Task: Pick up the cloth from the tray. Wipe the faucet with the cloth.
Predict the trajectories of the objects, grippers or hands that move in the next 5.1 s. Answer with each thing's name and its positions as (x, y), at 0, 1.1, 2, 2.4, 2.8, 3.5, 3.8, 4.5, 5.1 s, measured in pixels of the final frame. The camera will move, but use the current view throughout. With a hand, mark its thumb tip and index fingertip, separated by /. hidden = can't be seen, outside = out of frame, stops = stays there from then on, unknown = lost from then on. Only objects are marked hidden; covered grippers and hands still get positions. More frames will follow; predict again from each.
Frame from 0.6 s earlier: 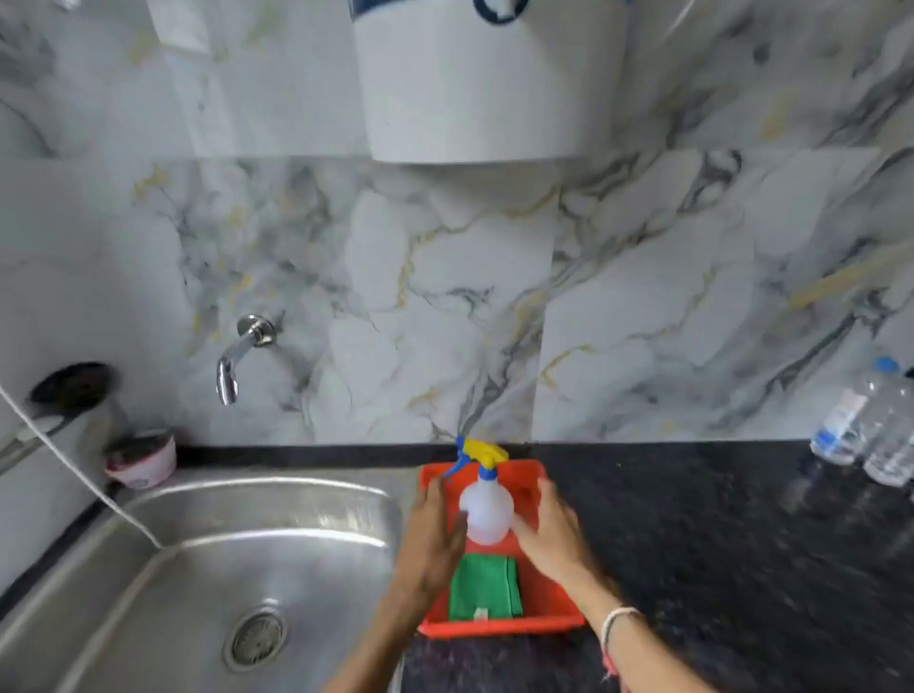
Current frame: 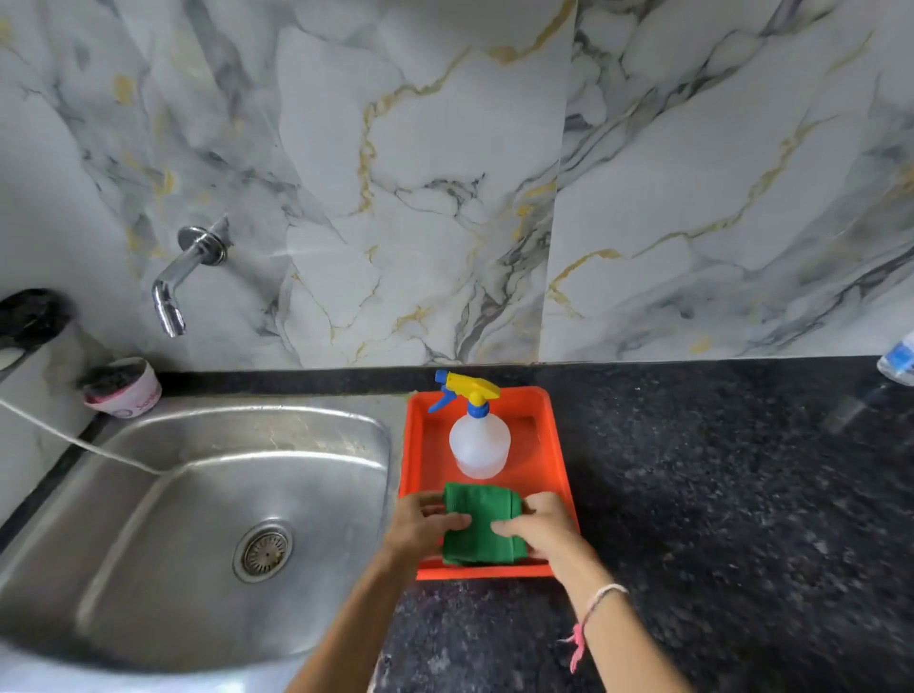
green cloth: (481, 523) (96, 229) (147, 242) (224, 286) (167, 271) (116, 255) (132, 278) (203, 311) (151, 292)
left hand: (467, 527)/(460, 512) (116, 189)/(85, 148) (128, 194)/(88, 149) (131, 194)/(92, 151) stops
right hand: (489, 532)/(504, 518) (187, 267)/(137, 228) (213, 269)/(187, 227) (235, 303)/(252, 288) (194, 281)/(198, 278) (112, 275)/(165, 246) (157, 315)/(155, 268) (225, 290)/(231, 299) (201, 269)/(171, 280)

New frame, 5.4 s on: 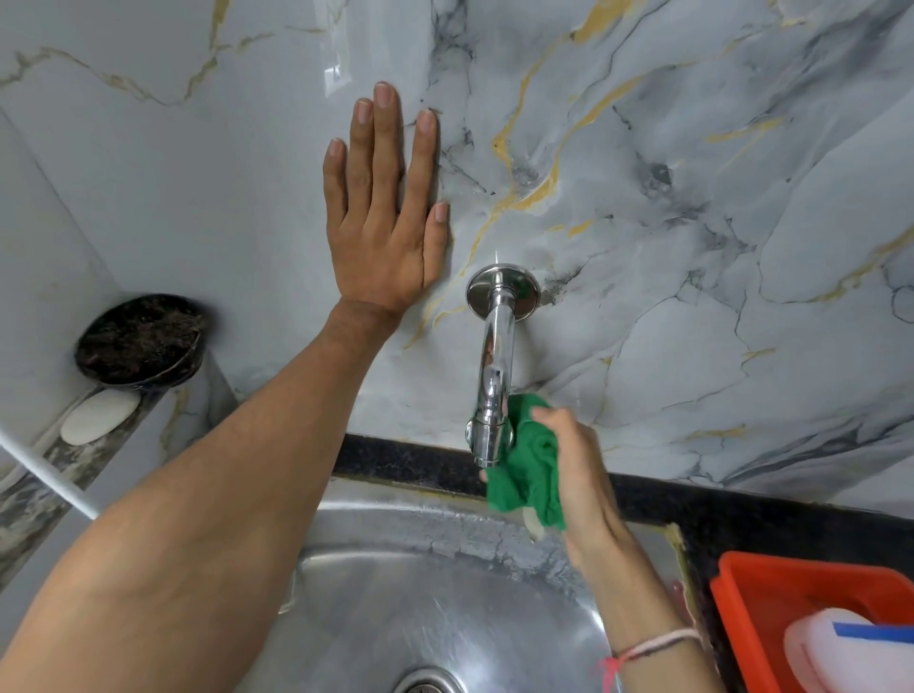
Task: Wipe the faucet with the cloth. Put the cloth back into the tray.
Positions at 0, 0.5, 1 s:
green cloth: (526, 460) (483, 416) outside
left hand: (428, 197)/(412, 110) (427, 196)/(406, 106) outside
right hand: (544, 405)/(501, 418) (465, 438)/(481, 361) outside/(753, 686)

